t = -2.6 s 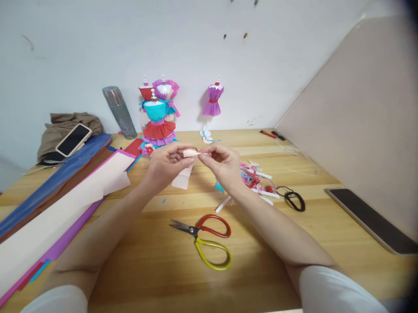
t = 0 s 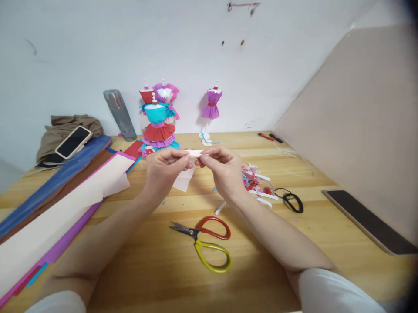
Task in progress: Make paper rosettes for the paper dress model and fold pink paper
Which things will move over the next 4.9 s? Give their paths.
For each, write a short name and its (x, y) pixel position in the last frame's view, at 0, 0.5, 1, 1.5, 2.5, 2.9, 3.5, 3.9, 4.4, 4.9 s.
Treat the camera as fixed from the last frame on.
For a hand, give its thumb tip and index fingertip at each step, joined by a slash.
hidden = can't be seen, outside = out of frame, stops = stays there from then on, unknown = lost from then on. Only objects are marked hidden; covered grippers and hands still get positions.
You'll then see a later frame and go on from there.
right hand: (198, 156)/(203, 157) (199, 156)/(203, 157) (200, 157)/(205, 156) (200, 157)/(206, 158) (201, 156)/(196, 155) (199, 156)/(198, 156) (198, 157)/(204, 156) (198, 157)/(201, 153) (199, 156)/(193, 154) (199, 156)/(195, 155)

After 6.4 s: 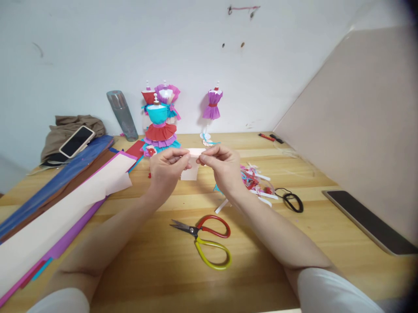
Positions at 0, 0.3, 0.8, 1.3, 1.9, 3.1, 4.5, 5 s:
left hand: (192, 155)/(189, 154) (191, 154)/(189, 153) (188, 154)/(190, 150) (185, 154)/(192, 153) (187, 154)/(189, 154) (200, 161)/(193, 148) stops
right hand: (198, 156)/(203, 157) (198, 156)/(203, 157) (199, 156)/(198, 152) (200, 155)/(194, 152) (200, 155)/(196, 157) (200, 156)/(202, 158) (198, 159)/(198, 162) (198, 158)/(198, 162)

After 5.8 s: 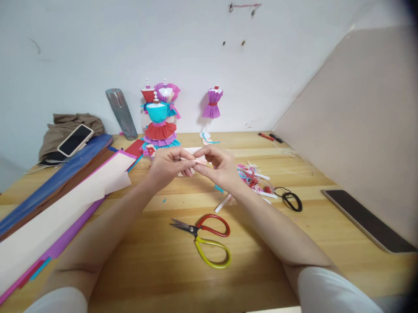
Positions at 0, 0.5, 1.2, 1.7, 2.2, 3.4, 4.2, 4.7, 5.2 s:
left hand: (202, 162)/(194, 164) (201, 162)/(193, 164) (198, 156)/(193, 155) (196, 156)/(191, 154) (194, 152)/(189, 151) (193, 154)/(188, 155) (186, 153)/(192, 151) (185, 153)/(190, 154) (192, 153)/(187, 153)
right hand: (189, 167)/(193, 161) (191, 166)/(196, 163) (194, 157)/(198, 157) (195, 157)/(199, 155) (198, 156)/(202, 154) (199, 156)/(206, 157) (199, 155)/(195, 150) (200, 153)/(195, 154) (195, 152)/(202, 153)

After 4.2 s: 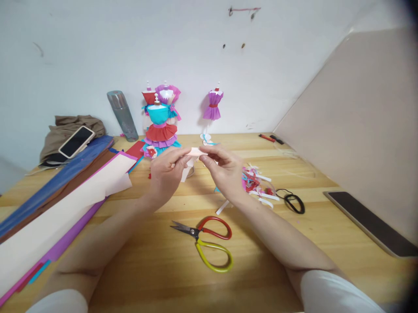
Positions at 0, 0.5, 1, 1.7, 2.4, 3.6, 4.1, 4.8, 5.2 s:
left hand: (187, 155)/(193, 152) (186, 154)/(191, 155) (193, 154)/(188, 154) (194, 155)/(190, 156) (190, 156)/(194, 152) (198, 161)/(190, 155) (197, 160)/(187, 160) (194, 159)/(187, 160) (194, 159)/(187, 161)
right hand: (200, 156)/(196, 151) (201, 155)/(196, 155) (196, 154)/(203, 155) (199, 154)/(207, 157) (201, 157)/(197, 152) (202, 156)/(196, 153) (201, 157)/(195, 155) (200, 158)/(196, 152) (198, 160)/(199, 156)

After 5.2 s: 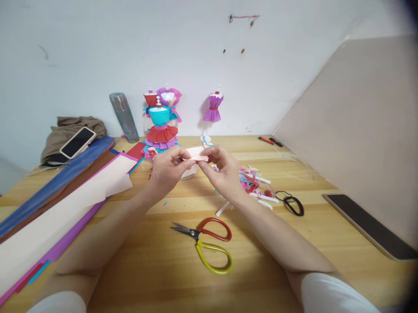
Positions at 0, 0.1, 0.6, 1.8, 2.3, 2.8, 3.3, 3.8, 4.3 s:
pale pink paper strip: (195, 156) (195, 155) (197, 157) (195, 157) (195, 158) (195, 160) (192, 160) (186, 180) (188, 183)
left hand: (195, 161)/(188, 162) (195, 161)/(188, 163) (200, 164)/(193, 159) (193, 159)/(195, 159) (198, 163)/(194, 156) (197, 160)/(195, 160) (195, 164)/(191, 164) (192, 192)/(186, 189) (188, 194)/(187, 192)
right hand: (198, 162)/(200, 158) (199, 162)/(201, 159) (198, 161)/(198, 163) (200, 162)/(197, 156) (200, 160)/(199, 158) (196, 161)/(196, 160) (192, 166)/(192, 167) (190, 190)/(190, 190) (192, 195)/(192, 191)

